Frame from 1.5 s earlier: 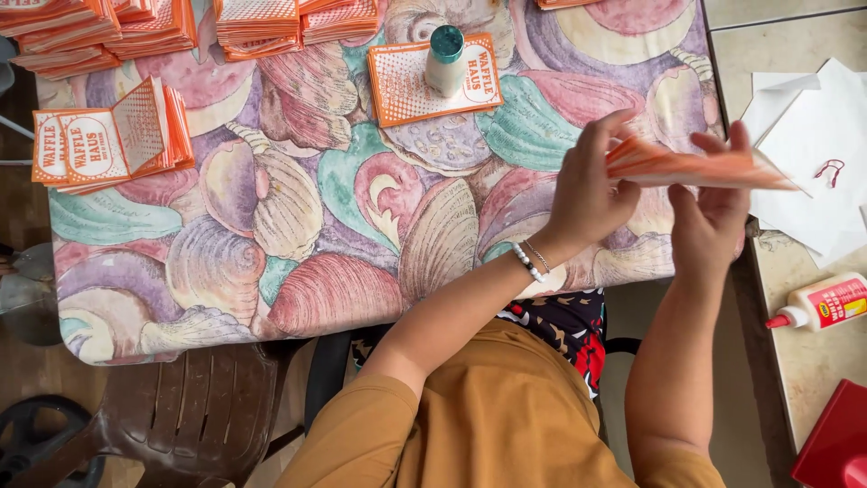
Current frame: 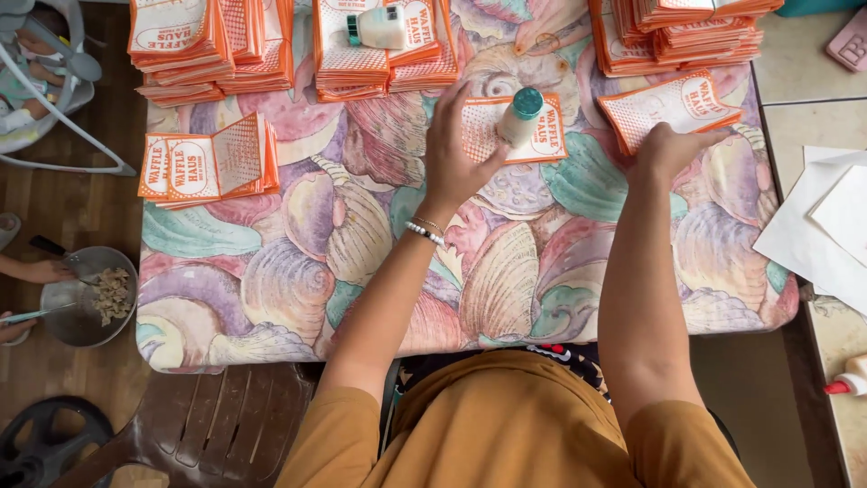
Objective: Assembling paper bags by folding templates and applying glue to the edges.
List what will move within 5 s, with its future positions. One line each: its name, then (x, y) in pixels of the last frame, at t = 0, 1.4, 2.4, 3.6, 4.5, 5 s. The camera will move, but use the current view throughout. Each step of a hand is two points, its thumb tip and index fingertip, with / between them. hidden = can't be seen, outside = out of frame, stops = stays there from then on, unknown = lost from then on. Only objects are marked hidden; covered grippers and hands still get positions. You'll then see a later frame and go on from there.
small white bottle with teal cap: (519, 118) (460, 87) (464, 88) (468, 88) (490, 105) (490, 105)
Waffle Haus paper bag template: hidden (522, 164) (534, 202) (557, 241) (581, 290) (619, 272)
left hand: (505, 142)/(469, 84) (475, 96)/(462, 93) (477, 99)/(463, 89) (485, 102)/(468, 82) (570, 257)/(541, 211) (558, 274)/(537, 256)
right hand: (665, 136)/(728, 137) (493, 173)/(496, 132) (510, 212)/(510, 177) (518, 195)/(515, 165) (589, 330)/(555, 351) (579, 295)/(627, 261)

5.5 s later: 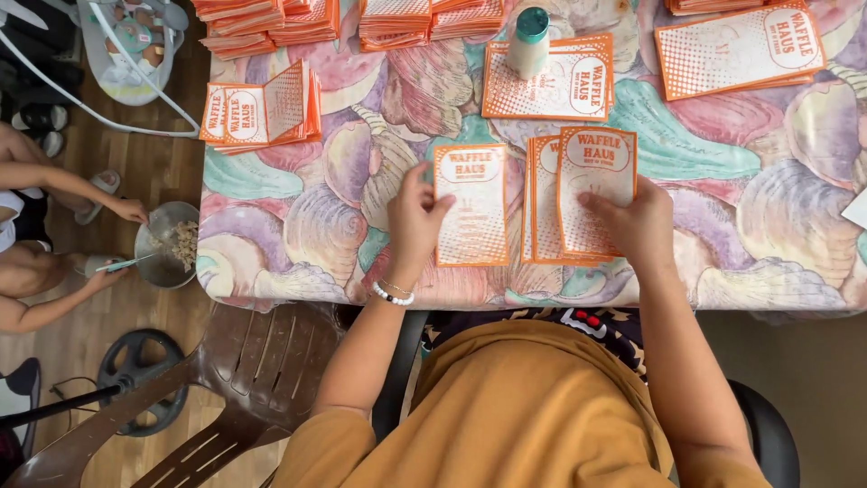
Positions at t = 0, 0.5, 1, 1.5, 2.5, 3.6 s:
Waffle Haus paper bag template: (470, 203) (456, 203) (448, 197) stops
Waffle Haus paper bag template: (530, 203) (520, 213) (524, 201) (519, 199) (510, 201) (510, 201)
Waffle Haus paper bag template: hidden hidden hidden (570, 196) (594, 196) (585, 200)
Waffle Haus paper bag template: (558, 199) (664, 190) stops
Waffle Haus paper bag template: (596, 190) (591, 190) (661, 192) (643, 186) (769, 183) (821, 189)
left hand: (453, 199)/(428, 165) (477, 226)/(488, 192) (504, 250)/(508, 212) (532, 258)/(553, 217) (589, 283)/(616, 256) (806, 226)/(764, 211)
right hand: (577, 197)/(603, 188) (597, 199)/(611, 201) (651, 197)/(668, 205) (638, 189)/(663, 214) (753, 192)/(794, 181) (820, 239)/(816, 245)

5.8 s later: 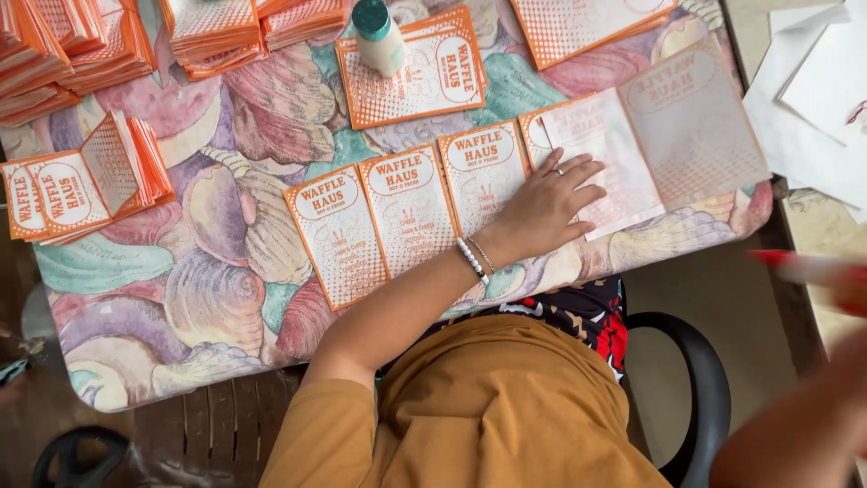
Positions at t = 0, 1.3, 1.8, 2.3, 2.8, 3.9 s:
white glue bottle with red nozzle: hidden (665, 234) (701, 226) (720, 222) (729, 218) (734, 218)

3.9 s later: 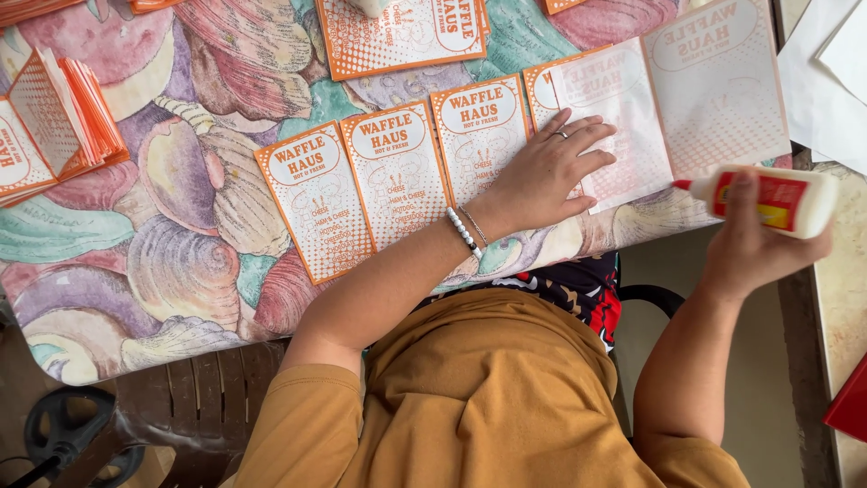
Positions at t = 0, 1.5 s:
Waffle Haus paper bag template: (664, 106) (672, 142)
white glue bottle with red nozzle: (768, 199) outside
left hand: (592, 203)/(611, 163) (761, 269)/(761, 257)
right hand: (756, 172)/(789, 189) outside

